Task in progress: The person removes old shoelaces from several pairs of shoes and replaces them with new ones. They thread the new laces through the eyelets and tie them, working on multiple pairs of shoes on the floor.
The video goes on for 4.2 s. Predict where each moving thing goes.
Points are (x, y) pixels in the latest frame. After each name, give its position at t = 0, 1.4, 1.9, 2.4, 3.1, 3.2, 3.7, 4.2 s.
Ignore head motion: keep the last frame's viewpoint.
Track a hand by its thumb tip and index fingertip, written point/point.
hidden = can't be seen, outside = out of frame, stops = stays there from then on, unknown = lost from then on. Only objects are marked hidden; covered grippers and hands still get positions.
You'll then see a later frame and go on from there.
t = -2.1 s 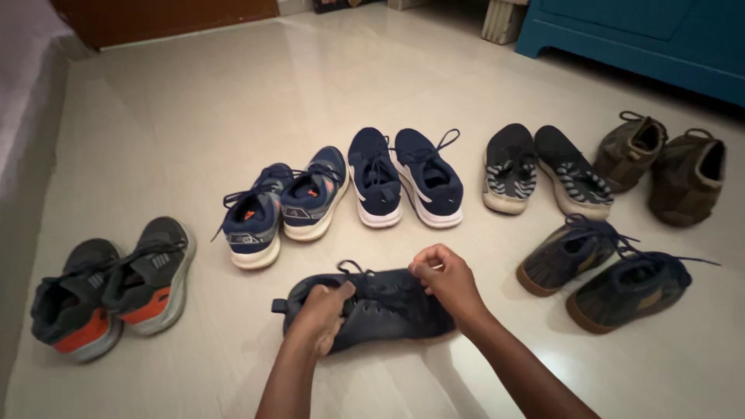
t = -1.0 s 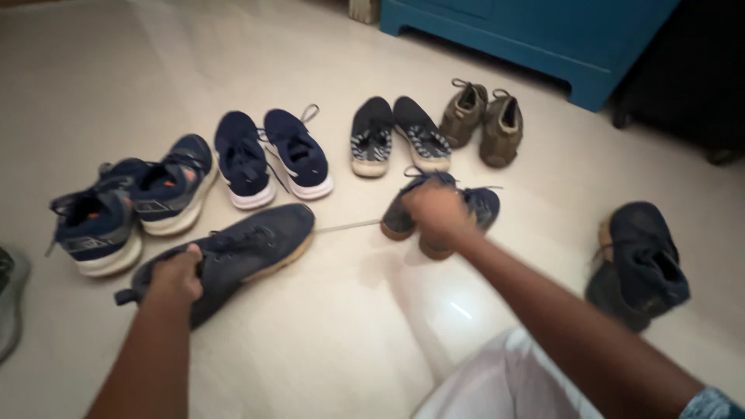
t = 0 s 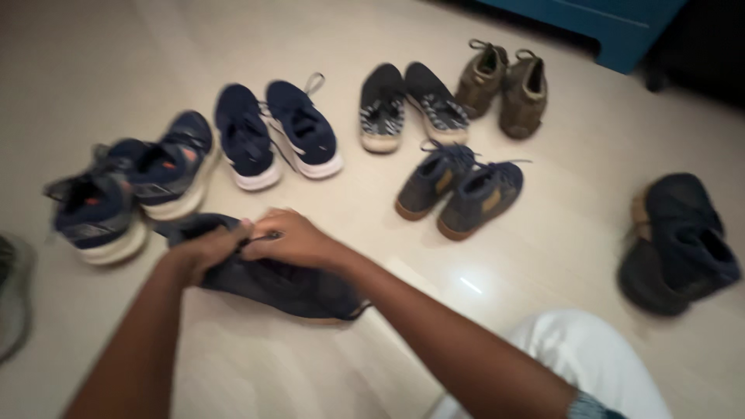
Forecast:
dark navy shoe with tan sole and heel loop: (265, 272) (258, 260) (260, 259) (269, 253) (282, 275) (278, 272) (286, 271) (287, 261)
dark shoelace: (265, 242) (265, 248) (273, 227) (268, 224) (264, 244) stops
left hand: (248, 219)/(232, 230) (199, 201)/(217, 234) (198, 200)/(207, 231) (224, 209)/(249, 235) (229, 211)/(242, 237) (230, 210)/(241, 236) (234, 210)/(245, 235) (236, 205)/(246, 232)
right hand: (250, 252)/(254, 248) (239, 189)/(239, 189) (326, 190)/(325, 176) (246, 234)/(247, 237) (260, 258)/(264, 260) (274, 263)/(288, 265) (298, 257)/(308, 260) (312, 248)/(311, 262)

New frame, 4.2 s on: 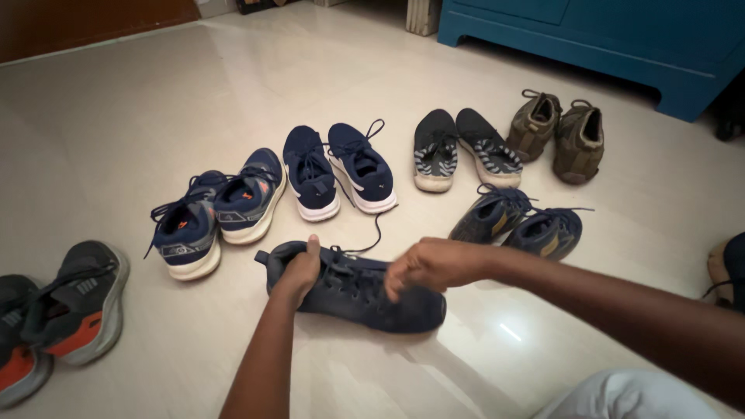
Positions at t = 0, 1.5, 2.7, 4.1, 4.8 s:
dark navy shoe with tan sole and heel loop: (354, 291) (353, 288) (361, 275) (347, 275) (347, 272)
dark shoelace: (355, 275) (380, 267) (384, 247) (369, 265) (381, 270)
left hand: (313, 236)/(317, 260) (308, 236)/(314, 257) (345, 249)/(325, 260) (334, 237)/(326, 256) (329, 234)/(330, 254)
right hand: (398, 286)/(395, 298) (483, 255)/(454, 252) (343, 266)/(359, 268) (384, 292)/(376, 304) (441, 316)/(442, 329)

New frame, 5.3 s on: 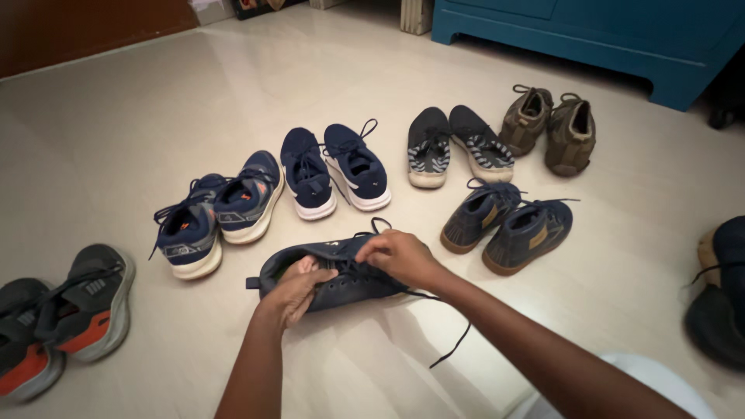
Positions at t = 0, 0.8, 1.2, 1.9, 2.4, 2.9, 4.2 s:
dark navy shoe with tan sole and heel loop: (345, 274) (348, 267) (343, 271) (349, 288) (351, 289) (347, 289) (333, 277)
dark shoelace: (390, 279) (362, 262) (353, 258) (354, 266) (339, 265) (359, 272) (384, 253)
left hand: (336, 273)/(333, 254) (331, 270)/(330, 259) (327, 272)/(332, 256) (330, 282)/(336, 272) (331, 274)/(328, 277) (324, 272)/(325, 273) (317, 252)/(315, 262)
right hand: (372, 262)/(363, 261) (360, 282)/(361, 268) (351, 289)/(356, 272) (330, 224)/(313, 214) (367, 305)/(371, 298) (429, 320)/(422, 310) (533, 269)/(510, 263)

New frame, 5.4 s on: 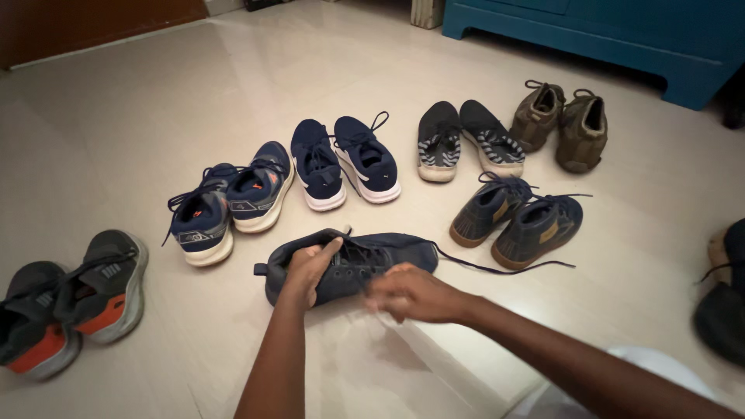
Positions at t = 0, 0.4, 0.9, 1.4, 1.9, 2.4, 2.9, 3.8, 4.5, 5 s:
dark navy shoe with tan sole and heel loop: (352, 265) (342, 261) (335, 264) (339, 262) (341, 262) (346, 267) (350, 270) (347, 270) (340, 272) (352, 285)
dark shoelace: (390, 258) (399, 267) (436, 264) (446, 262) (442, 266) (444, 274) (403, 278) (417, 294) (437, 293) (446, 282)
left hand: (337, 238)/(342, 249) (330, 235)/(336, 249) (324, 236)/(327, 250) (318, 247)/(324, 259) (336, 240)/(334, 255) (335, 229)/(332, 259) (340, 226)/(327, 263) (334, 227)/(324, 265) (341, 267)/(328, 263) (350, 287)/(342, 268)
right hand: (369, 309)/(375, 312) (429, 347)/(436, 341) (522, 322)/(506, 320) (380, 255)/(376, 250) (358, 245)/(360, 255) (404, 219)/(385, 241) (398, 296)/(400, 307) (452, 302)/(449, 319) (407, 270)/(401, 267) (356, 265)/(357, 263)

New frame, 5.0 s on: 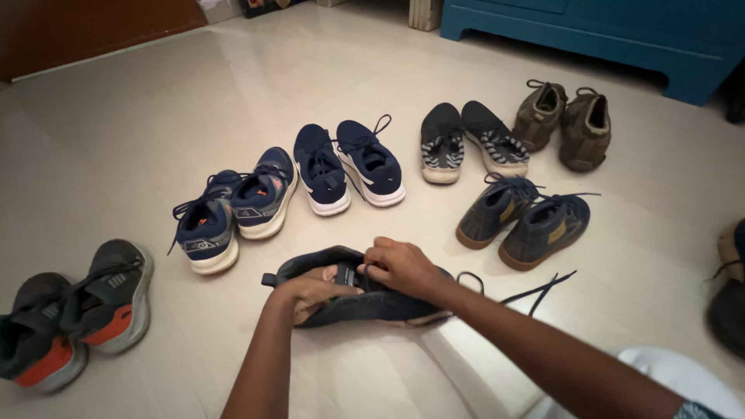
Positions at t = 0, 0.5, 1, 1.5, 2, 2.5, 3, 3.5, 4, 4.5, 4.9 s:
dark shoelace: (460, 289) (397, 281) (412, 256) (431, 275) (406, 296) (410, 254) (433, 280) (420, 273) (430, 304) (397, 255) (389, 256)
left hand: (361, 293)/(353, 274) (374, 300)/(366, 280) (375, 294)/(358, 277) (362, 292)/(343, 271) (364, 299)/(346, 278) (370, 305)/(343, 279) (369, 300)/(330, 274) (370, 308)/(354, 286) (374, 309)/(350, 282) (371, 305)/(356, 281) (373, 306)/(357, 279)
right hand: (367, 270)/(368, 268) (367, 203)/(394, 161) (417, 168)/(410, 130) (446, 226)/(443, 202) (372, 278)/(371, 278) (409, 153)/(408, 154) (387, 280)/(378, 281) (366, 269)/(365, 269) (387, 279)/(364, 283) (391, 197)/(400, 208) (385, 178)/(384, 148)

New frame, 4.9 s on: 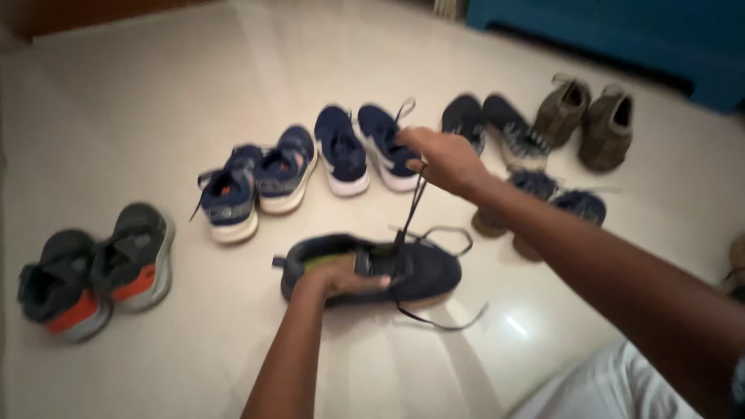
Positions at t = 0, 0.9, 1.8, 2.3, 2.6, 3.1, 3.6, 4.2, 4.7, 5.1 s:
dark shoelace: (410, 239) (434, 218) (442, 252) (415, 234) (416, 245) (424, 247) (434, 270) (418, 264) (434, 237) (444, 253)
left hand: (390, 286)/(373, 261) (386, 290)/(372, 268) (381, 245)/(351, 257) (372, 236)/(347, 256) (376, 236)/(349, 255) (378, 233)/(350, 258) (374, 236)/(346, 255) (378, 250)/(355, 256) (375, 251)/(353, 253) (368, 256)/(346, 257)
right hand: (412, 162)/(414, 132) (503, 68)/(504, 71) (403, 246)/(410, 240) (407, 264)/(422, 262) (400, 222)/(403, 231) (405, 229)/(408, 237) (391, 241)/(394, 239) (401, 220)/(407, 237) (447, 195)/(430, 188) (529, 150)/(515, 127)

